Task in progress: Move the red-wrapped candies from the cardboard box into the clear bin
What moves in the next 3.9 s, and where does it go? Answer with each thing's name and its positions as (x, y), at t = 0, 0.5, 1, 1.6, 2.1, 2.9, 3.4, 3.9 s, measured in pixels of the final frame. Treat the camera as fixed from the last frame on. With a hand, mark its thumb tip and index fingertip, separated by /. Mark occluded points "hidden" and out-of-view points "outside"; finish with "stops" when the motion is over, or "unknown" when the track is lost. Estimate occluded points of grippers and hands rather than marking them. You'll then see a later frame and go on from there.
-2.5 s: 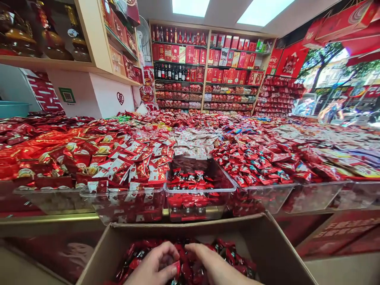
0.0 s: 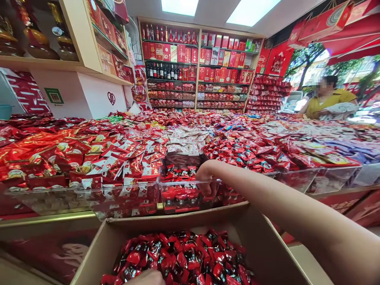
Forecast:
red and black wrapped candy: hidden (172, 189) (180, 158) (181, 164) (182, 167) (189, 164) (189, 164) (191, 167)
right hand: (207, 201)/(205, 200) (196, 173)/(190, 175) unknown

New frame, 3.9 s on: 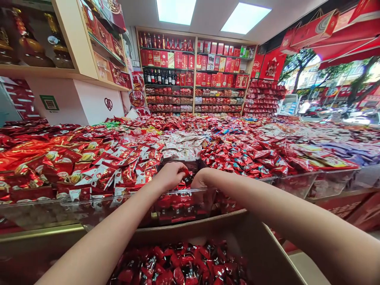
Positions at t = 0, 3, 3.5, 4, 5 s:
left hand: (185, 173)/(189, 172) (194, 197)/(199, 193) (190, 197)/(194, 193) (187, 198)/(194, 192) (191, 198)/(191, 194)
right hand: (197, 211)/(197, 210) (202, 204)/(197, 202) (199, 202)/(198, 198) (199, 199)/(201, 196) unknown

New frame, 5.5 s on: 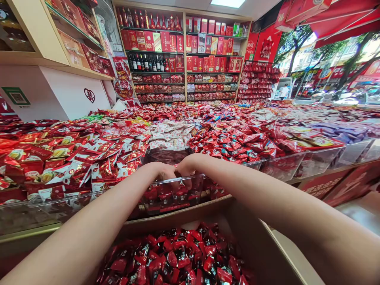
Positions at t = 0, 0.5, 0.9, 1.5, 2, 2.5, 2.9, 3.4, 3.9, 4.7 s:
left hand: (175, 191)/(183, 183) (176, 195)/(182, 188) (174, 194)/(180, 187) (188, 187)/(188, 185) (188, 180)/(183, 183) (185, 186)/(180, 188) (183, 190)/(180, 188) (187, 207)/(192, 207) unknown
right hand: (187, 196)/(183, 188) (184, 195)/(182, 190) (186, 196)/(182, 189) (181, 193)/(184, 194) (177, 195)/(180, 196) (178, 194)/(183, 197) (182, 175)/(182, 177) (192, 276)/(189, 274) (188, 270)/(182, 262) (172, 239)/(171, 250)

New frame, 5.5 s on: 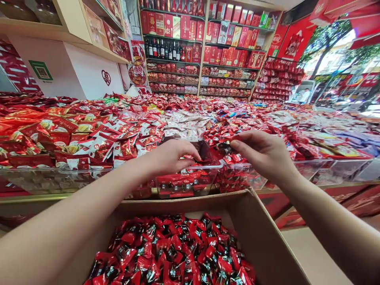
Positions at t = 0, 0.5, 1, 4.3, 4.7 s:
red and black wrapped candy: (226, 147) (227, 146) (216, 155) hidden hidden
left hand: (194, 164)/(201, 163) (203, 181)/(204, 178) (201, 176)/(200, 171) unknown
right hand: (234, 146)/(233, 145) (231, 141)/(231, 144) (219, 150)/(216, 149) (193, 270)/(189, 266) unknown

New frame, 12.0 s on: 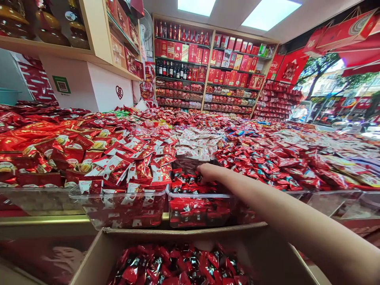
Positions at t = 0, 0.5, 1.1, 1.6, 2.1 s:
red and black wrapped candy: hidden hidden outside (195, 279) (198, 283)
right hand: (204, 185)/(200, 177) (199, 175)/(197, 169) outside outside outside/(197, 277)

